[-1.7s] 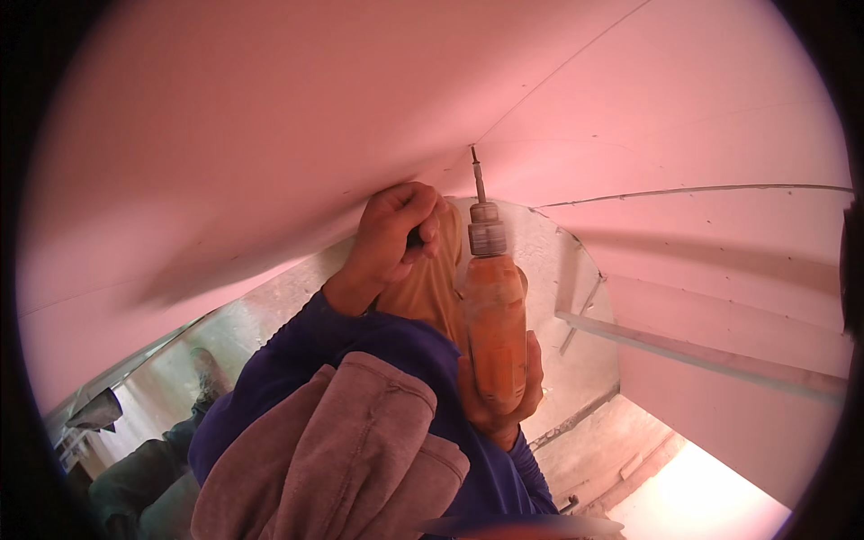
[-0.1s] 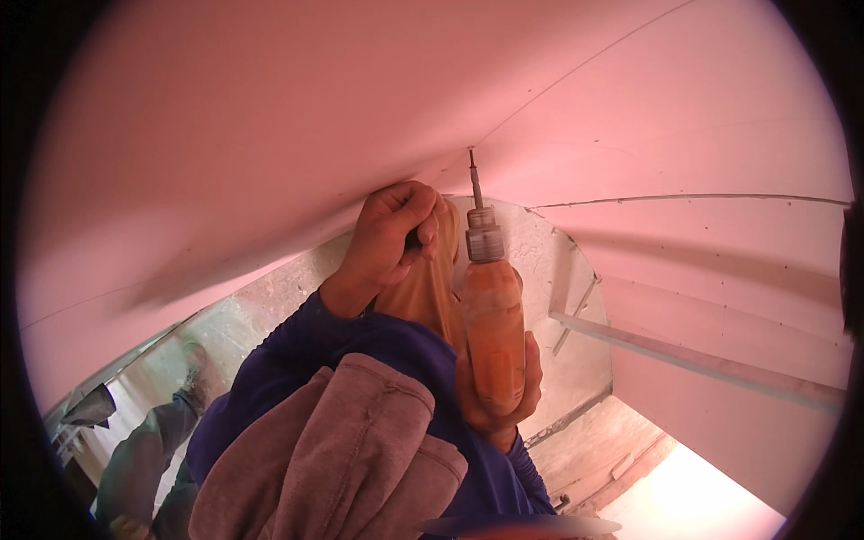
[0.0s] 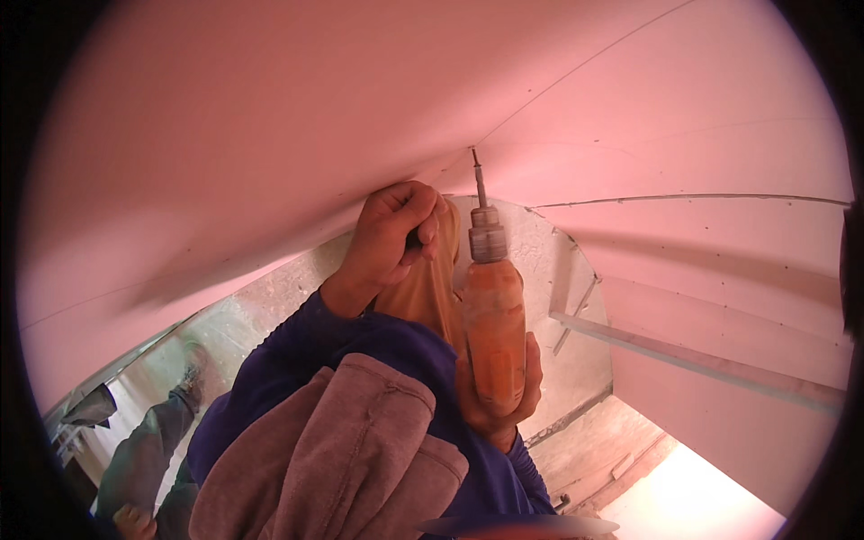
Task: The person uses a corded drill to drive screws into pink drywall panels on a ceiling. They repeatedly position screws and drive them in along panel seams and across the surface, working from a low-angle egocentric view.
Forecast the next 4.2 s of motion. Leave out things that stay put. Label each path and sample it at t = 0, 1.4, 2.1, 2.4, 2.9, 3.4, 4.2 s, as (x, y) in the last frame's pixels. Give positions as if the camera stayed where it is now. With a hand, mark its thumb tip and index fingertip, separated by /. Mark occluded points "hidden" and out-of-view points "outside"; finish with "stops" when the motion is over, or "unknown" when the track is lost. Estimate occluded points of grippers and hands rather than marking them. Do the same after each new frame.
orange corded drill: (493, 320) (491, 311) (492, 309) (498, 304) (532, 284) (519, 301) (495, 313)
handful of black screws: (413, 239) (414, 234) (417, 231) (397, 242) (121, 391) hidden hidden
black drywall screw: (475, 155) (472, 150) (471, 148) (475, 143) (507, 140) (494, 152) (473, 154)
left hand: (425, 187)/(435, 208) (428, 181)/(435, 203) (431, 179)/(438, 201) (411, 191)/(419, 210) (90, 392)/(94, 380) (53, 337)/(57, 332) (47, 346)/(51, 346)
right hand: (460, 360)/(522, 339) (472, 350)/(528, 330) (477, 347)/(530, 325) (479, 348)/(532, 321) (498, 330)/(551, 299) (486, 342)/(533, 303) (478, 352)/(538, 326)

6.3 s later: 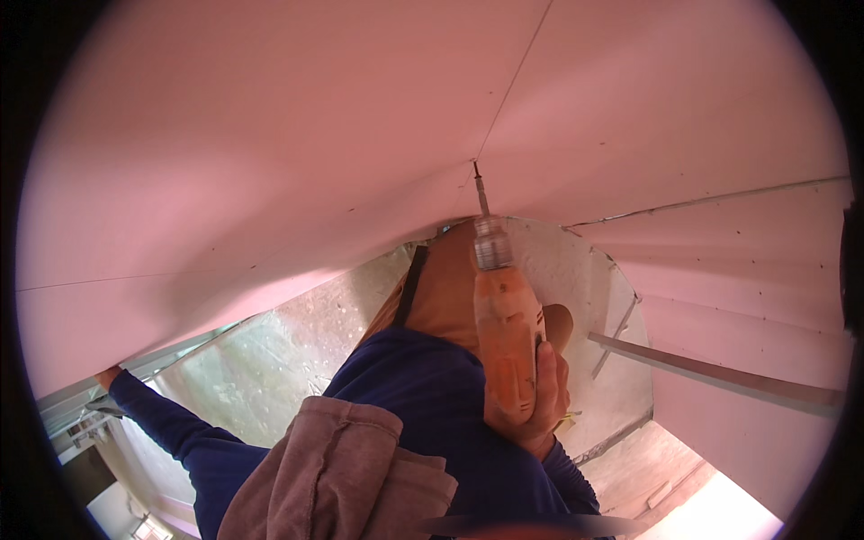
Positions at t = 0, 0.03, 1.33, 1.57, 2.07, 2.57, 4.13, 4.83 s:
orange corded drill: (508, 328) (508, 321) (510, 320) (511, 317) (509, 318) (509, 318) (545, 330) (558, 353)
handful of black screws: hidden hidden hidden hidden hidden hidden (184, 322) (525, 244)
left hand: (88, 336)/(89, 334) (87, 336)/(89, 335) (90, 337)/(91, 335) (90, 335)/(90, 333) (89, 333)/(89, 330) (90, 334)/(90, 331) (169, 305)/(166, 311) (541, 211)/(547, 219)
right hand: (501, 358)/(549, 338) (501, 356)/(549, 337) (495, 360)/(549, 337) (479, 372)/(549, 327) (480, 368)/(546, 330) (482, 368)/(545, 334) (506, 383)/(569, 343) (518, 396)/(577, 362)

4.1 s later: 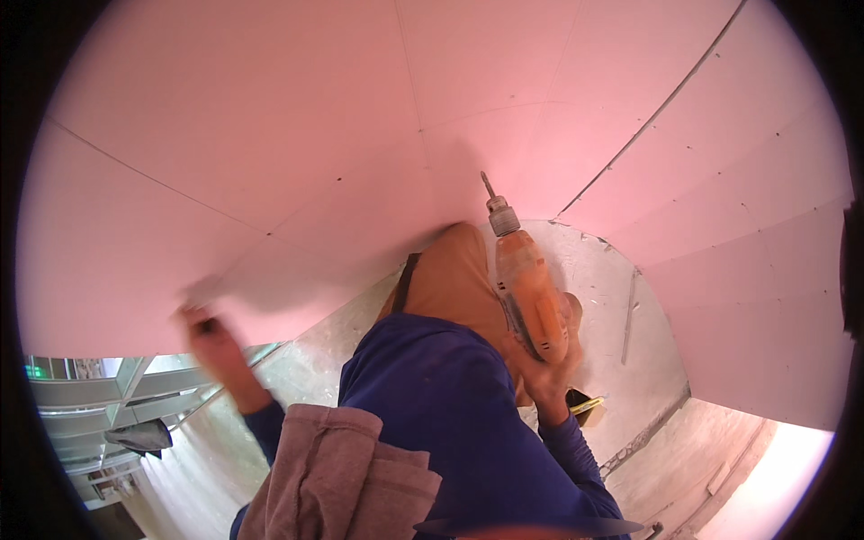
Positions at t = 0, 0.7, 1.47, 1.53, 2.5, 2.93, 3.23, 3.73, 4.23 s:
orange corded drill: (528, 283) (549, 307) (544, 302) (544, 302) (538, 246) (539, 247) (541, 248) (538, 253) (538, 256)
handful of black screws: (207, 327) (495, 219) (497, 204) (497, 204) (489, 156) (490, 156) (490, 156) (478, 182) (483, 187)
left hand: (193, 310)/(191, 315) (501, 188)/(509, 193) (501, 171)/(506, 177) (502, 170)/(507, 176) (491, 124)/(497, 124) (488, 124)/(498, 120) (488, 124)/(497, 122) (483, 141)/(492, 160) (489, 153)/(497, 160)
right hand: (504, 344)/(555, 292) (521, 358)/(572, 313) (517, 356)/(569, 310) (517, 353)/(568, 307) (508, 303)/(565, 254) (511, 303)/(567, 252) (512, 306)/(567, 256) (509, 310)/(567, 255) (510, 316)/(567, 259)

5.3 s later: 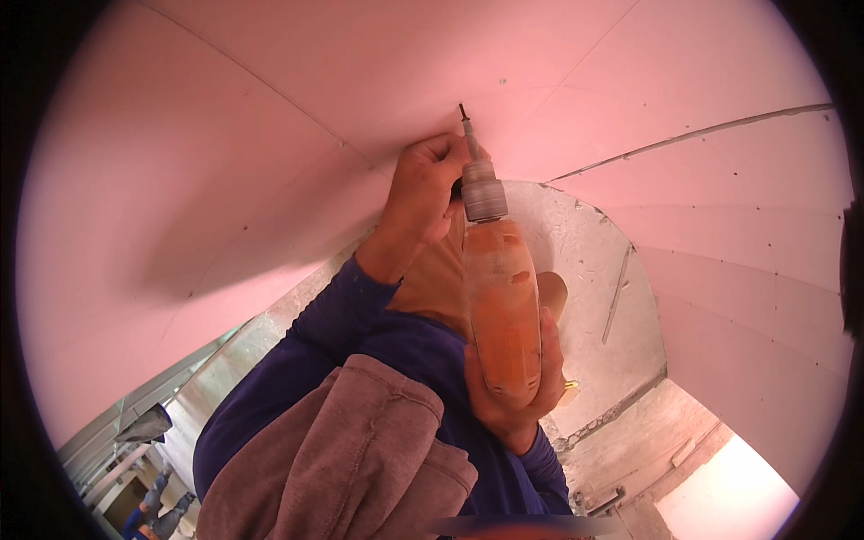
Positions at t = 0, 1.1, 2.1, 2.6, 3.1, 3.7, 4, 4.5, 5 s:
orange corded drill: (501, 294) (534, 306) (558, 305) (565, 313) (566, 267) (567, 263) (565, 269) stops
handful of black screws: (456, 190) (445, 175) (469, 210) (493, 200) (524, 145) (521, 143) (508, 151) (491, 170) (494, 176)
black drywall screw: hidden hidden hidden (517, 169) (561, 108) (556, 97) (550, 96) stops
left hand: (470, 153)/(473, 158) (464, 143)/(476, 148) (496, 169)/(496, 183) (536, 174)/(530, 187) (555, 101)/(561, 119) (545, 90)/(558, 104) (527, 99)/(549, 115) (506, 127)/(525, 138) (510, 131)/(529, 143)
right hand: (468, 353)/(544, 313) (496, 359)/(563, 320) (541, 371)/(577, 309) (532, 371)/(586, 320) (526, 323)/(585, 282) (523, 319)/(591, 275) (518, 329)/(587, 278) (509, 330)/(589, 285) (511, 331)/(593, 292)

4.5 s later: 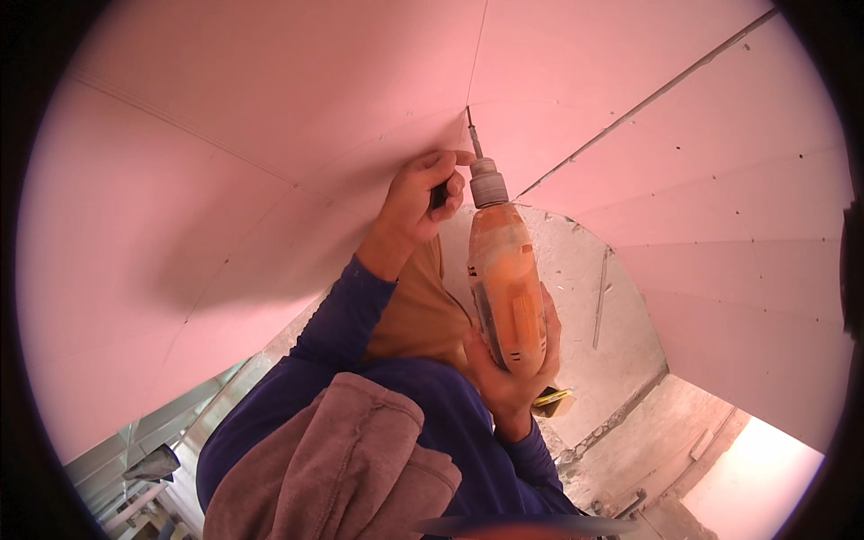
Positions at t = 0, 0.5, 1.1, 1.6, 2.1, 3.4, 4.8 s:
handful of black screws: (439, 194) (440, 199) (442, 204) (441, 205) (436, 212) (426, 213) (417, 214)
left hand: (446, 153)/(467, 159) (450, 155)/(470, 163) (449, 159)/(465, 168) (448, 160)/(466, 169) (442, 168)/(461, 178) (432, 171)/(448, 180) (425, 169)/(451, 178)

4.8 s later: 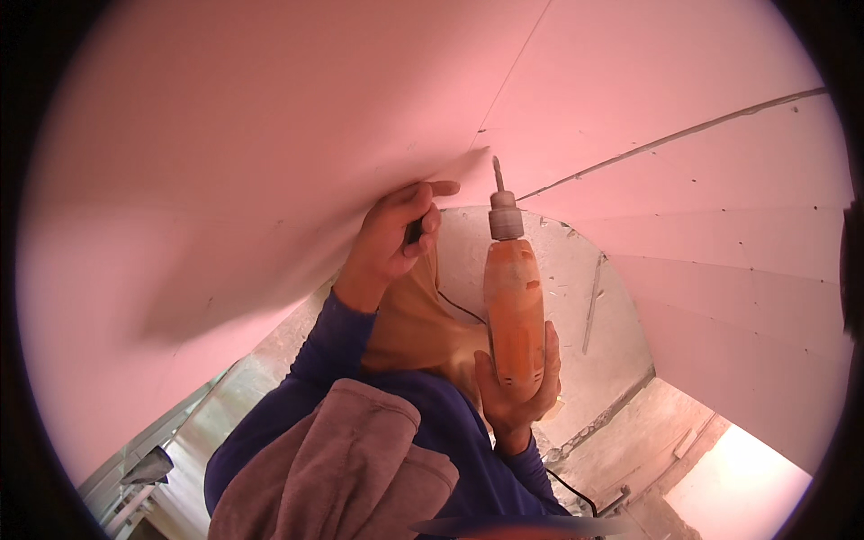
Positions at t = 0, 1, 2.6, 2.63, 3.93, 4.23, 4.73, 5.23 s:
orange corded drill: (514, 301) (510, 276) (507, 274) (507, 275) (534, 294) (551, 304) (561, 302) (562, 300)
handful of black screws: (413, 232) (416, 215) (420, 228) (422, 228) (456, 193) (507, 180) (532, 171) (535, 163)
black drywall screw: (482, 131) (474, 115) (478, 128) (477, 128) (480, 136) stops
black drywall screw: hidden hidden hidden hidden hidden (533, 160) (568, 161) (573, 151)
left hand: (423, 184)/(450, 192) (423, 175)/(448, 181) (430, 186)/(439, 198) (430, 186)/(440, 198) (472, 146)/(479, 155) (530, 133)/(535, 144) (563, 130)/(569, 140) (563, 127)/(573, 132)
right hand: (477, 358)/(549, 323) (471, 336)/(540, 284) (495, 330)/(549, 286) (496, 330)/(548, 286) (498, 348)/(559, 304) (510, 355)/(571, 316) (515, 352)/(580, 314) (515, 349)/(580, 312)

